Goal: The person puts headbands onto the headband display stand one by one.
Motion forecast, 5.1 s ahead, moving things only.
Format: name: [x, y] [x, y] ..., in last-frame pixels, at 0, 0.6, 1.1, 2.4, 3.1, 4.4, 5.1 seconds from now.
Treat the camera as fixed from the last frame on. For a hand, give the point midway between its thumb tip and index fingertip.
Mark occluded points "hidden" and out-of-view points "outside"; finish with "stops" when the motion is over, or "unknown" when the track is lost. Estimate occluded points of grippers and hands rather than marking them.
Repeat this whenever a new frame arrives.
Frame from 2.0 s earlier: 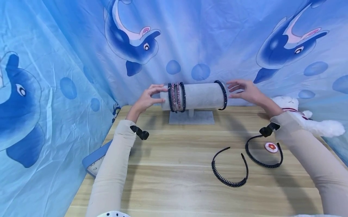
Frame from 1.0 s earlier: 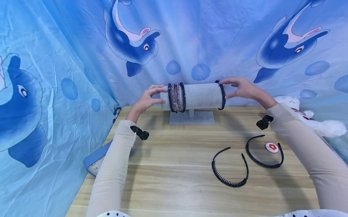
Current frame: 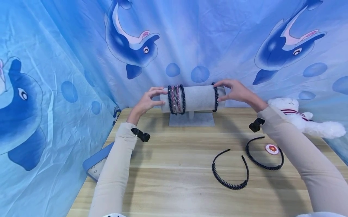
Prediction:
black toothed headband: [216, 96] [208, 97] [200, 97] [190, 98] stops
right hand: [213, 93] [205, 94] [197, 93] [187, 92] [186, 94] [185, 95] [192, 106]

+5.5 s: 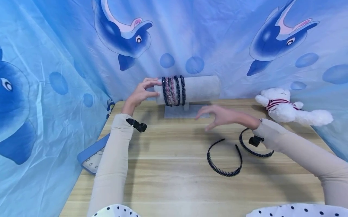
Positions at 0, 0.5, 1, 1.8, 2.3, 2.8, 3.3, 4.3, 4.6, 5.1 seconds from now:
black wavy comb headband: [227, 174] [226, 174] [225, 172] [220, 162] [211, 146] [214, 121] [224, 109] [235, 87] [235, 81] [234, 75]
right hand: [198, 126] [207, 160] [207, 157] [205, 148] [209, 130] [221, 116] [229, 109] [243, 90] [241, 86] [235, 80]

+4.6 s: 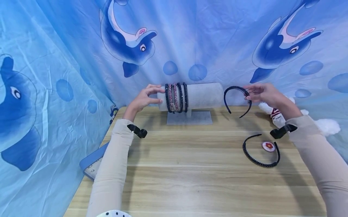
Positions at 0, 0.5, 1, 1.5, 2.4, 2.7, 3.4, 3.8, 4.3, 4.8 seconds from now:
black wavy comb headband: [238, 88] [237, 82] [230, 85] [224, 89] [220, 91] [219, 93] [213, 93] [206, 94] [198, 95] [194, 96]
right hand: [244, 93] [238, 87] [229, 86] [221, 88] [220, 92] [221, 87] [211, 88] [204, 91] [196, 93] [192, 94]

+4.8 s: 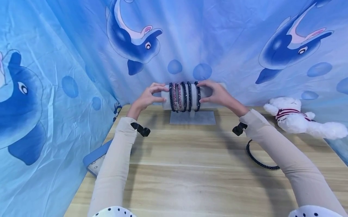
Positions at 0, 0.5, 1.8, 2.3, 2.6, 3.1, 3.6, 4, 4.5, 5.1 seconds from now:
black beaded headband: [263, 165] [263, 165] [263, 165] [263, 165] [263, 165] [264, 165] [259, 165] [256, 164] [249, 158] [242, 139]
right hand: [196, 93] [195, 95] [206, 105] [231, 134] [244, 147] [247, 153] [243, 152] [241, 152] [240, 143] [246, 130]

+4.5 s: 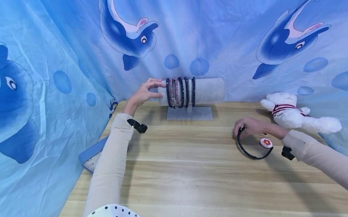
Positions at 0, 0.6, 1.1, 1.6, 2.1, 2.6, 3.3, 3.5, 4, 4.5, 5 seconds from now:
black beaded headband: [246, 153] [239, 135] [240, 121] [248, 107] [252, 92] [246, 82] [233, 80] [229, 81] [224, 86] stops
right hand: [237, 138] [243, 126] [246, 117] [255, 108] [259, 95] [251, 88] [233, 84] [229, 84] [223, 87] [224, 86] [220, 84]

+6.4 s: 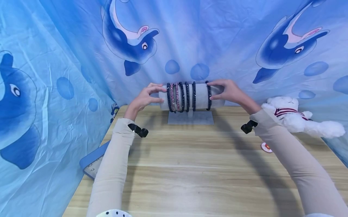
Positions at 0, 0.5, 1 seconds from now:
black beaded headband: [209, 95] [204, 95] [199, 95]
right hand: [207, 91] [201, 92] [197, 91]

